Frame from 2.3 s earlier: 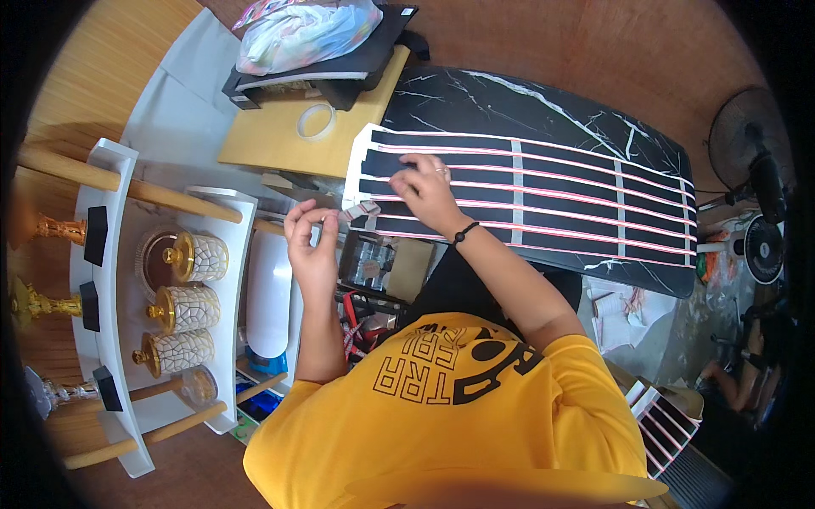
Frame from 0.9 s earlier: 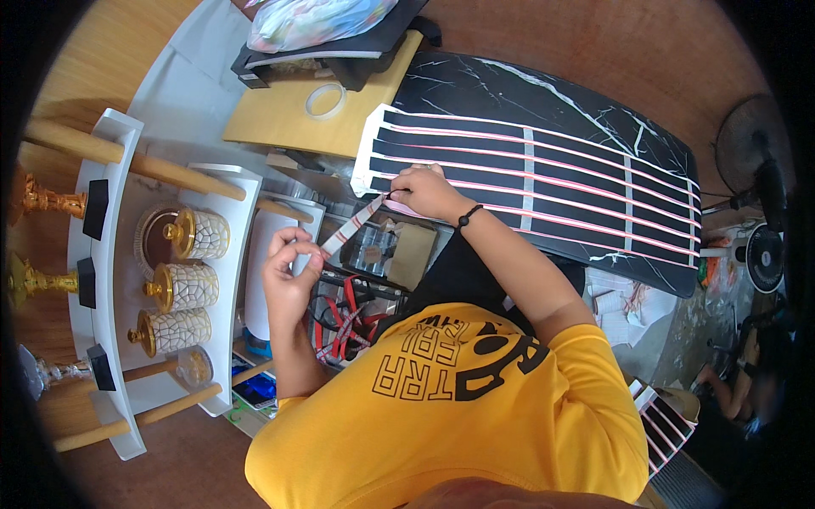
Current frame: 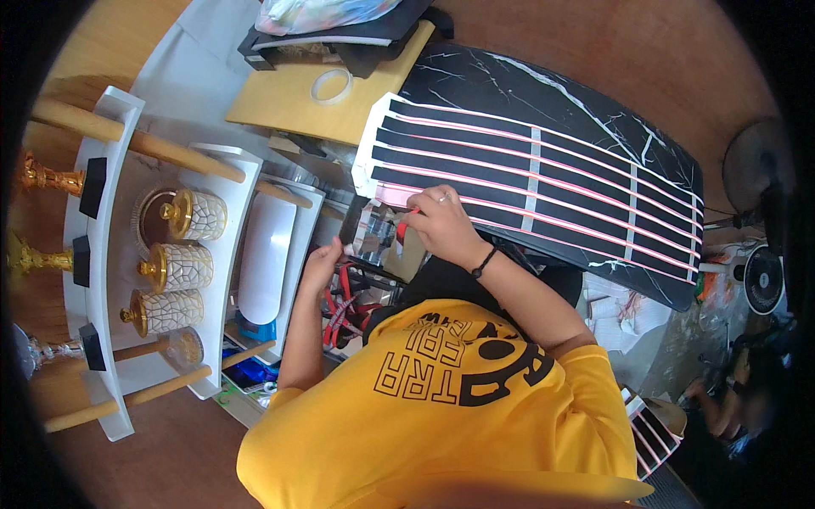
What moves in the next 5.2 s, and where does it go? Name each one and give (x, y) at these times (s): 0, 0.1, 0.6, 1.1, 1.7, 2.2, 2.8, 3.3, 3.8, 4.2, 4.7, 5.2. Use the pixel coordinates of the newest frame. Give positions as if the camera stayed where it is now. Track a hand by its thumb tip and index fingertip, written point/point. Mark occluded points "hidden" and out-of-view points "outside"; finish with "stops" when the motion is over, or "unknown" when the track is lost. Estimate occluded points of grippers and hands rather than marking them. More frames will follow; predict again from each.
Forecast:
strip of tape with red marks: (352, 221) (354, 220) (361, 216) (365, 217) (379, 196) stops
black and red lanyard strap: (509, 127) (509, 127) (509, 127) (509, 127) (509, 127) (509, 127) (509, 127) (509, 127) (556, 129) (556, 112) stops
left hand: (342, 243)/(348, 252) (345, 236)/(352, 248) (355, 234)/(358, 231) (346, 235)/(348, 229) (318, 190)/(297, 186) (532, 120)/(540, 106) (529, 126)/(540, 110) (532, 136)/(532, 127) (526, 110)/(530, 108) (531, 124)/(544, 116) (517, 156)/(520, 153) (497, 173)/(499, 173)
right hand: (415, 220)/(407, 216) (420, 228)/(412, 223) (429, 220)/(422, 218) (428, 219)/(420, 214) (518, 153)/(518, 137) (532, 141)/(544, 129) (530, 136)/(539, 135) (538, 143)/(545, 140) (523, 154)/(553, 109) (532, 150)/(555, 117) (534, 150)/(545, 138) (535, 139)/(538, 137)

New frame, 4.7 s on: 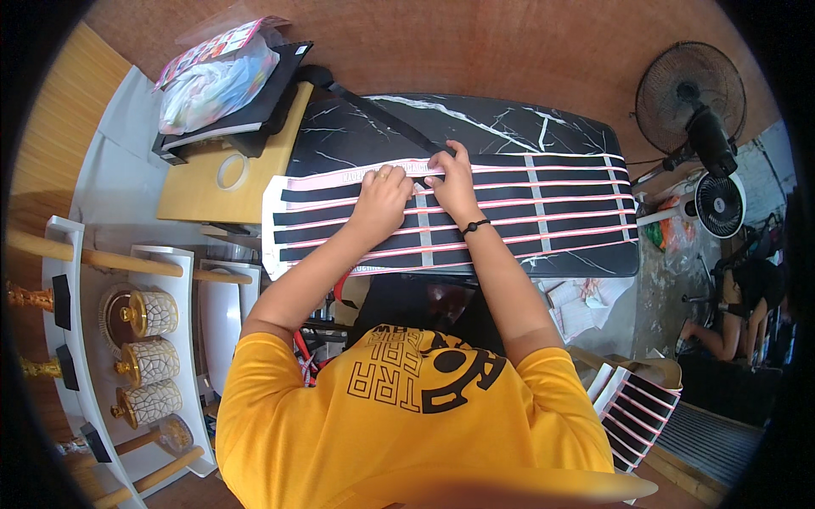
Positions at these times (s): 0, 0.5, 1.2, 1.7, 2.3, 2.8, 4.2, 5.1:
strip of tape with red marks: (424, 223) (423, 214) (408, 219) (401, 253) (396, 272) (389, 294) (273, 370) (355, 455)
left hand: (405, 194)/(407, 191) (388, 218)/(389, 218) (370, 230)/(370, 230) (370, 276)/(370, 276) (358, 299)/(354, 300) (348, 332)/(345, 332) (281, 367)/(279, 371) (350, 464)/(356, 466)
right hand: (427, 181)/(433, 166) (423, 170)/(427, 167) (424, 189)/(426, 183) (427, 203)/(431, 193) (430, 207)/(436, 203) (424, 231)/(428, 210) (433, 222)/(442, 218) (445, 215)/(454, 213)

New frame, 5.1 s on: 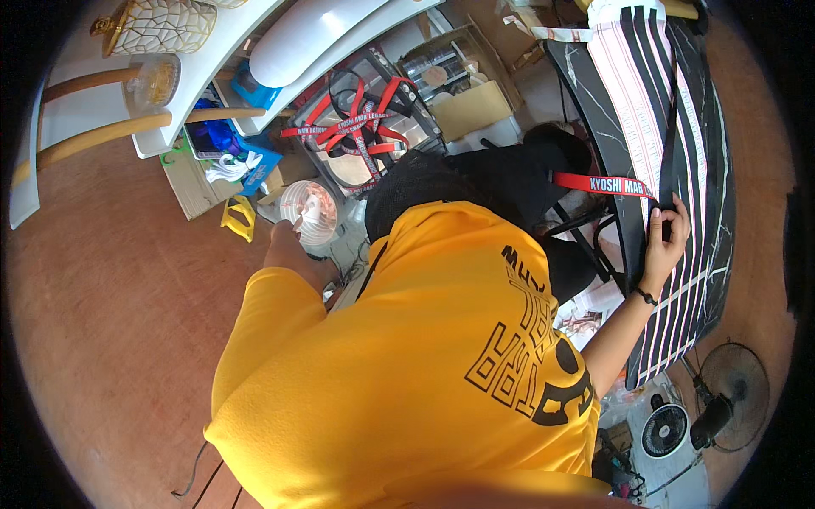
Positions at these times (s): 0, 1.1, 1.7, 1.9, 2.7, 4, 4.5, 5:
pink printed paper sheet with black lanyard straps: (665, 191) (665, 191) (665, 191) (665, 191) (665, 191) (691, 256) (682, 264) (696, 287)
strip of tape with red marks: hidden (659, 288) (666, 284) (665, 284) (672, 288) (670, 281) (648, 268) (641, 270)
black and red lanyard strap: (728, 192) (728, 192) (728, 192) (728, 192) (728, 192) (728, 192) (728, 217) (719, 268)
left hand: (289, 224)/(291, 229) (696, 241)/(707, 243) (691, 254)/(697, 252) (694, 262)/(694, 252) (701, 273)/(704, 259) (708, 248)/(709, 248) (696, 237)/(698, 237) (710, 238)/(722, 256)
right hand: (657, 210)/(659, 218) (687, 261)/(689, 271) (683, 260)/(693, 267) (686, 262)/(695, 272) (692, 273)/(694, 278) (687, 267)/(704, 284) (671, 244)/(680, 246) (675, 251)/(684, 253)

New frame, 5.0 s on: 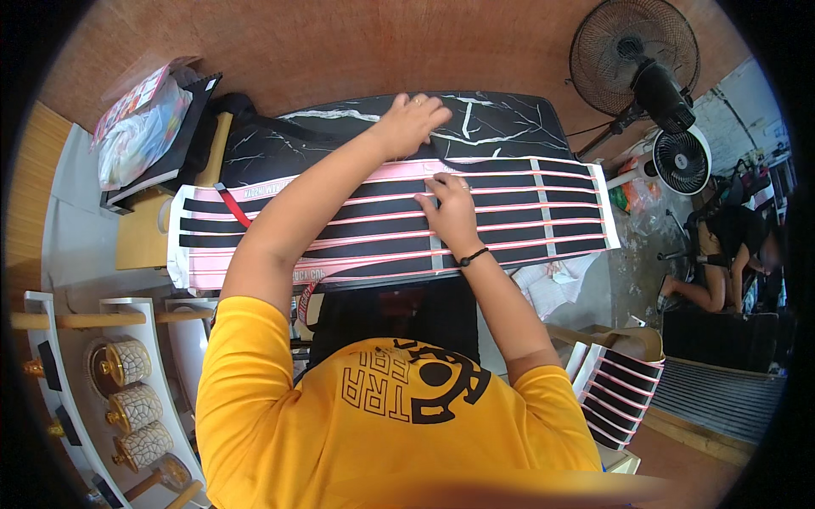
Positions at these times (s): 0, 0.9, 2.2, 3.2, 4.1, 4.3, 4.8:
strip of tape with red marks: (434, 242) (427, 215) (395, 249) (381, 291) (387, 318) (399, 307) (414, 278)
black and red lanyard strap: (427, 148) (385, 117) stops
left hand: (424, 137)/(443, 120) (404, 212)/(403, 211) (363, 273)/(362, 272) (342, 314)/(340, 315) (355, 357)/(349, 354) (385, 337)/(377, 334) (421, 299)/(424, 297)
right hand: (424, 195)/(429, 182) (437, 176)/(441, 171) (428, 203)/(432, 198) (423, 232)/(433, 221) (421, 242)/(432, 224) stops

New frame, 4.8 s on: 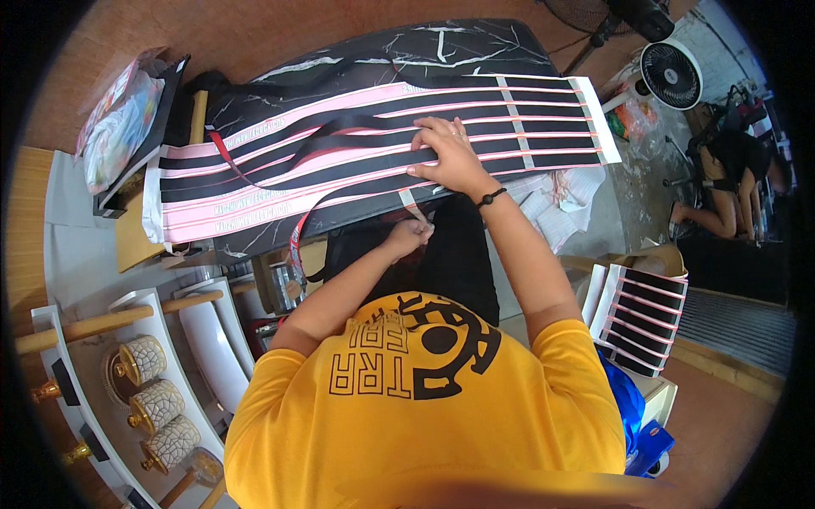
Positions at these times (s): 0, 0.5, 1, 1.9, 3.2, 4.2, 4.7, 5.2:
pink printed paper sheet with black lanyard straps: (382, 140) (382, 140) (382, 140) (406, 136) (400, 146) (402, 137) stops
strip of tape with red marks: (413, 207) (389, 199) stops
strip of tape with red marks: (516, 122) (515, 125) (511, 125) (507, 131) (494, 140) (496, 126) (493, 141) (490, 153)
left hand: (426, 236)/(429, 235) (400, 272)/(406, 259) (482, 81)/(481, 75) (492, 75)/(490, 58) (474, 90)/(477, 86) (462, 123)/(456, 122) (465, 161)/(458, 161) (471, 180)/(463, 180)
right hand: (413, 172)/(419, 149) (496, 96)/(500, 86) (499, 95)/(504, 82) (495, 90)/(505, 89) (490, 106)/(500, 93) (493, 101)/(493, 95) (491, 101)/(491, 100) (491, 116)/(497, 116)

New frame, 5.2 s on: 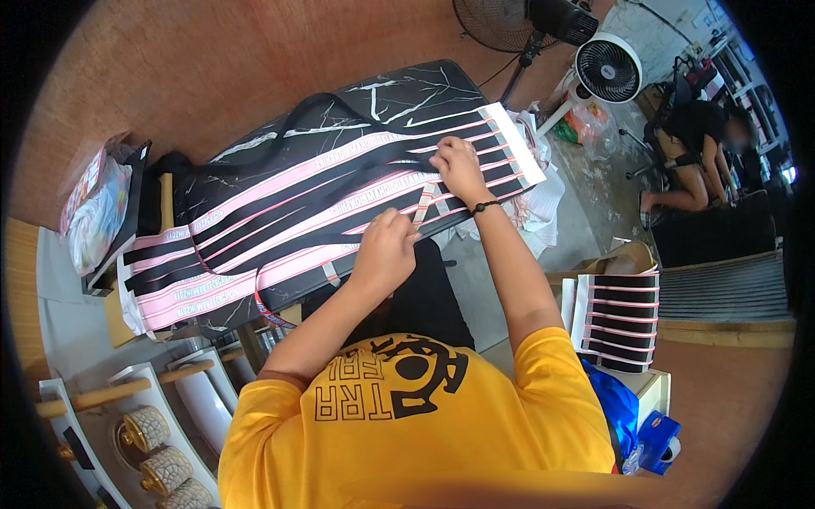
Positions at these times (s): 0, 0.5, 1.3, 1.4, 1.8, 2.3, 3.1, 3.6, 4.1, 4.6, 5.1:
pink printed paper sheet with black lanyard straps: (344, 204) (338, 207) (338, 207) (338, 207) (335, 208) (335, 210) (332, 211) (329, 205) (331, 207) (323, 215) (341, 196)
strip of tape with red marks: (424, 206) (422, 212) (428, 247) (425, 239) (441, 254) (456, 263) (453, 254) (451, 248) stops
left hand: (413, 233)/(406, 235) (402, 241)/(396, 242) (407, 287)/(396, 290) (404, 281)/(393, 284) (439, 314)/(432, 311) (472, 325)/(466, 323) (462, 305)/(455, 303) (459, 307)/(453, 305) (469, 328)/(469, 322) (462, 201)/(460, 183) (448, 135)/(447, 117)
right hand: (430, 162)/(437, 161) (444, 183)/(447, 180) (443, 190)/(446, 188) (442, 189)/(446, 190) (430, 189)/(445, 186) (430, 183)/(442, 180) (435, 179)/(442, 179) (439, 200)/(449, 197) (438, 195)/(441, 178) (425, 203)/(422, 181) (474, 122)/(487, 120)

